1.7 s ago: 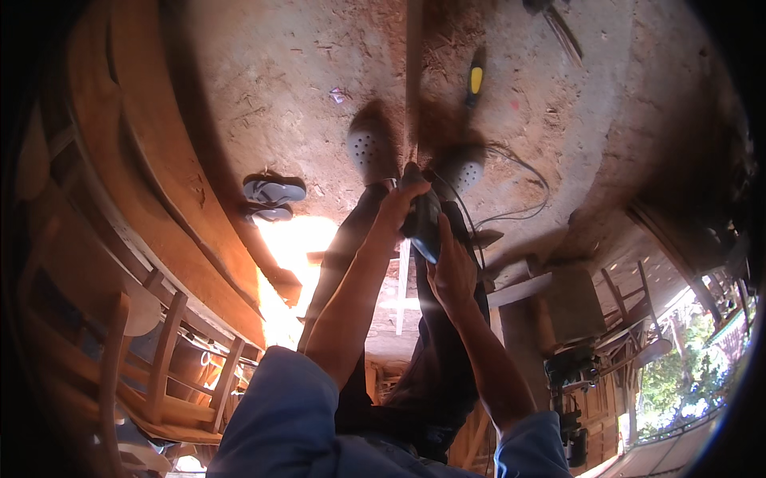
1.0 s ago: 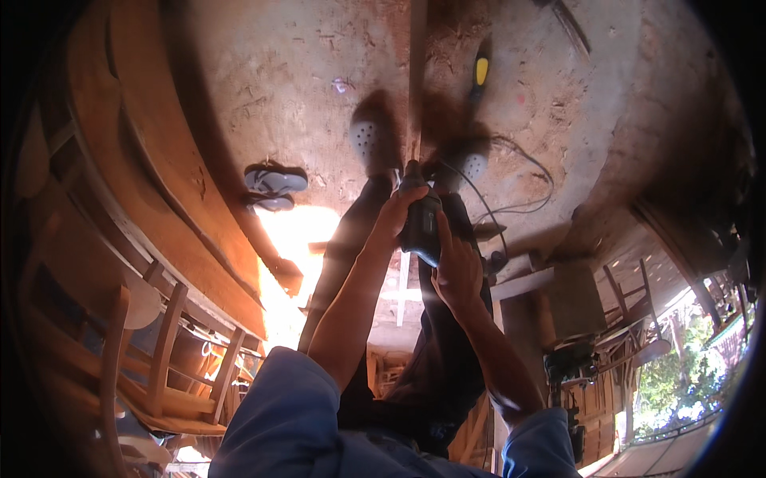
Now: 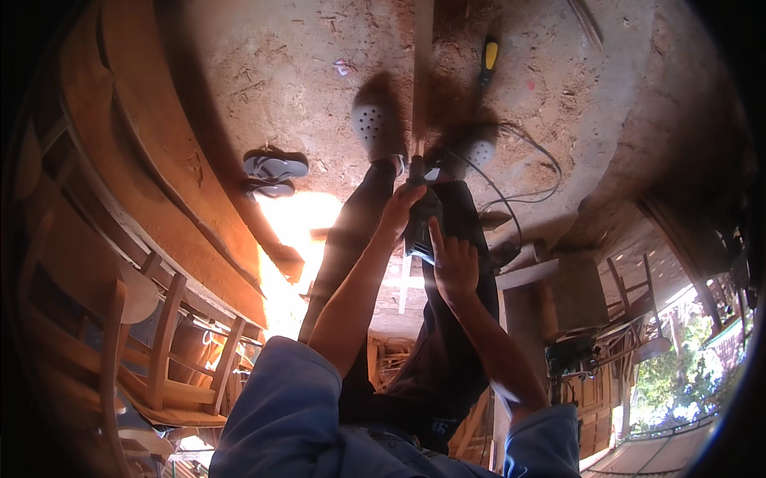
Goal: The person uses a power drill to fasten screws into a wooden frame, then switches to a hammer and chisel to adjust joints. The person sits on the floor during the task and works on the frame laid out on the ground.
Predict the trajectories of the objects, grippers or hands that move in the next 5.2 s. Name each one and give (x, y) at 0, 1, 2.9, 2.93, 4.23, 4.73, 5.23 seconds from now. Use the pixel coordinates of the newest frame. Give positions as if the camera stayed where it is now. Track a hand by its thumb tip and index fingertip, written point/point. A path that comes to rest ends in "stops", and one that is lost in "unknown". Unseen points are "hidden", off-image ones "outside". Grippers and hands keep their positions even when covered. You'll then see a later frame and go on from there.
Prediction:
blue corded power drill: (421, 217) (439, 180) (422, 209) (422, 211) (570, 304) (575, 208) (547, 116)
left hand: (421, 185)/(422, 185) (417, 142)/(436, 147) (420, 193)/(440, 198) (419, 196)/(438, 202) (464, 294)/(468, 262) (411, 258)/(406, 237) (428, 328)/(416, 327)
right hand: (444, 250)/(434, 217) (442, 216)/(464, 157) (441, 236)/(427, 207) (440, 240)/(425, 212) (521, 281)/(554, 253) (544, 178)/(569, 169) (524, 112)/(545, 94)

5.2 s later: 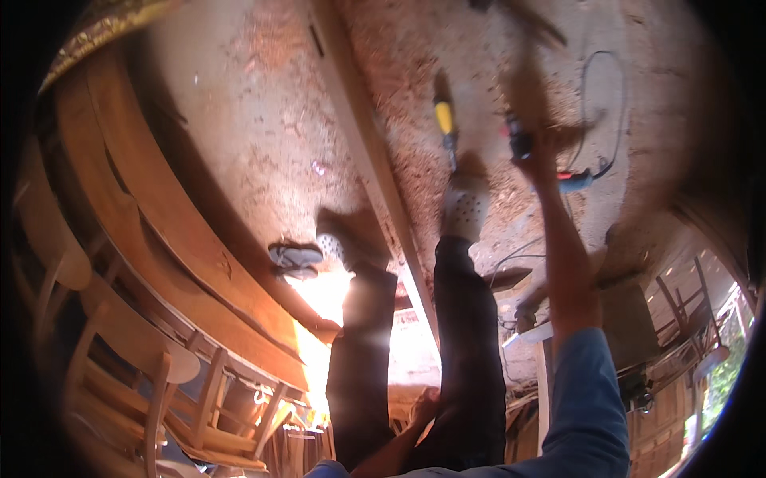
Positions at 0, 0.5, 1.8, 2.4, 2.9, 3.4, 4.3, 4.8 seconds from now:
narrow chisel with yellow and black handle: (446, 124) (446, 124) (453, 90) (468, 142) (479, 143) (502, 5) outside outside
left hand: (445, 394)/(436, 392) (402, 259)/(386, 251) (407, 265)/(392, 248) (376, 202)/(362, 190) (331, 136)/(324, 133) (372, 131)/(348, 138) (384, 133)/(358, 134) (375, 133)/(358, 127)
right hand: (512, 159)/(531, 131) (512, 176)/(531, 153) (446, 107)/(464, 102) (463, 158)/(474, 155) (469, 159)/(485, 159) (517, 18)/(519, 4) outside outside

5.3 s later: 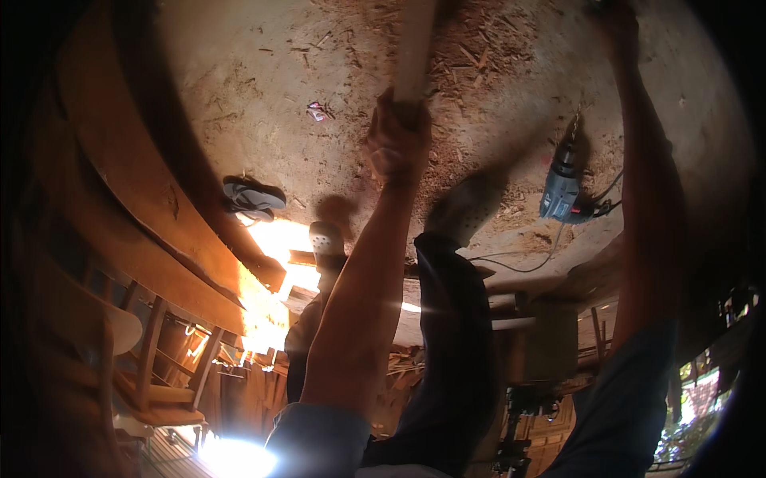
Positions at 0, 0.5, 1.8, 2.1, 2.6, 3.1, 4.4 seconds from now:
narrow chisel with yellow and black handle: hidden hidden (515, 217) (509, 231) (491, 172) (462, 147) (260, 194)
wide chisel with dark handle: hidden hidden (516, 172) (515, 183) (516, 148) (495, 149) (519, 168)
hammer with wooden handle: hidden hidden (501, 180) (501, 198) (507, 169) (503, 176) (274, 207)
left hand: (420, 105)/(392, 90) (425, 93)/(393, 80) (401, 190)/(382, 146) (376, 148)/(353, 106) (413, 144)/(376, 113) (361, 132)/(313, 106) (524, 134)/(547, 139)
right hand: (592, 6)/outside outside (497, 224)/(516, 214) (500, 235)/(513, 227) (487, 177)/(534, 166) (486, 158)/(487, 153) (238, 202)/(231, 201)

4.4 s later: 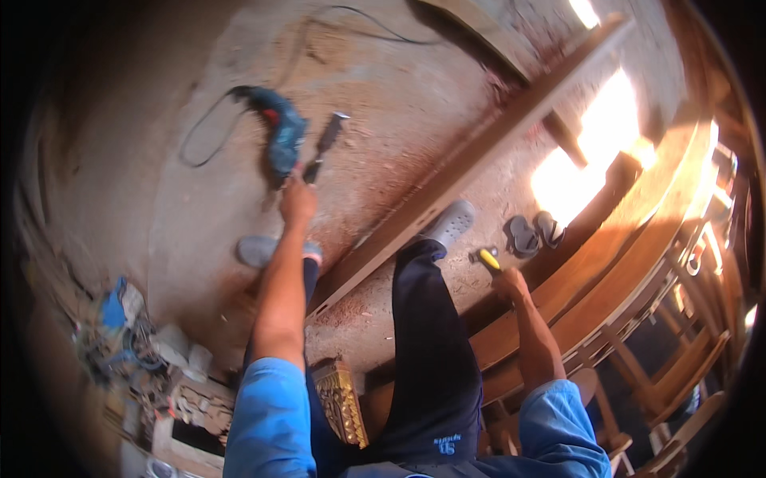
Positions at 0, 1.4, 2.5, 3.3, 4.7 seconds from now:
narrow chisel with yellow and black handle: (492, 263) (503, 395) (516, 277) (494, 223) (641, 232)
wide chisel with dark handle: (324, 146) (493, 381) (517, 269) (496, 217) (615, 260)
hammer with wooden handle: (488, 261) (516, 183) stops
left hand: (311, 185)/(295, 167) outside/(340, 475) (421, 216)/(395, 181) (479, 153)/(480, 119) (441, 194)/(442, 161)
right hand: (495, 282)/(499, 284) (494, 415)/(504, 389) (509, 281)/(510, 282) (486, 225)/(487, 225) (616, 242)/(614, 242)

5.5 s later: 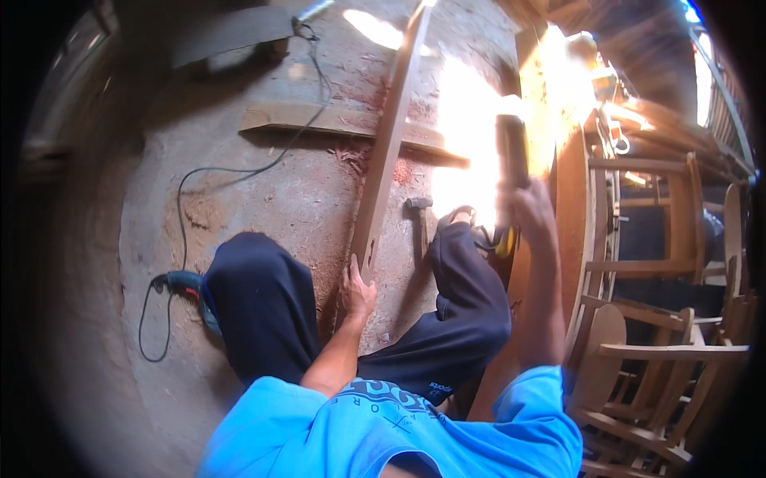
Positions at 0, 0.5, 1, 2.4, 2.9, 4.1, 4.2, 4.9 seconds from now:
narrow chisel with yellow and black handle: (513, 155) (438, 320) (426, 312) (382, 250) (383, 253) (371, 251) (393, 241) (341, 237)
wide chisel with dark handle: (504, 197) (425, 346) (412, 334) (387, 247) (385, 255) (388, 265) (399, 275) (411, 268)
left hand: (371, 281)/(351, 254) (368, 273)/(349, 247) (368, 272)/(349, 247) (358, 254)/(340, 249) (356, 232)/(324, 224) (362, 238)/(348, 234) (385, 250)/(384, 231) (363, 191)/(330, 166)
right hand: (501, 190)/(499, 193) (410, 341)/(412, 345) (397, 335)/(398, 338) (377, 267)/(386, 263) (378, 269)/(386, 265) (362, 262)/(365, 263) (383, 252)/(380, 259) (404, 231)/(410, 228)

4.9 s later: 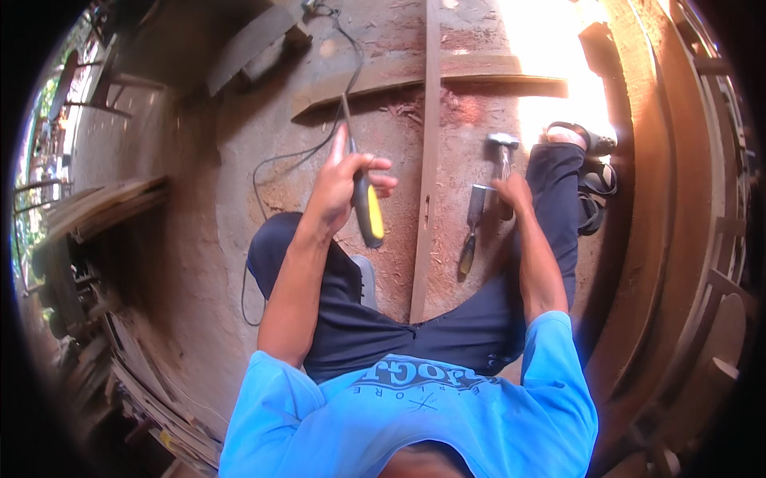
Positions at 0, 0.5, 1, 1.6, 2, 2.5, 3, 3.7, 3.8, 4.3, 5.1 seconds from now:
narrow chisel with yellow and black handle: (365, 201) (361, 164) (336, 139) (335, 148) (388, 161) (482, 250) (487, 250) (489, 246) (488, 245) (484, 240) (456, 230)
hammer with wooden handle: (504, 164) (455, 251) (448, 253) (446, 266) (446, 268) (455, 296) (564, 285) (528, 310) (528, 310) (537, 306) (498, 254)
left hand: (367, 148)/(345, 130) (338, 119)/(363, 115) (357, 142)/(397, 149) (313, 132)/(356, 124) (398, 158)/(395, 146) (505, 261)/(490, 243) (510, 260)/(495, 243) (508, 253)/(494, 241) (507, 252)/(494, 241) (502, 247)/(490, 234) (490, 244)/(473, 231)
right hand: (497, 180)/(505, 175) (445, 262)/(453, 264) (438, 269)/(448, 257) (434, 282)/(449, 278) (436, 280)/(447, 275) (442, 270)/(444, 270) (539, 297)/(545, 291) (513, 317)/(516, 325) (513, 317)/(516, 324) (519, 313)/(524, 315) (498, 277)/(504, 270)

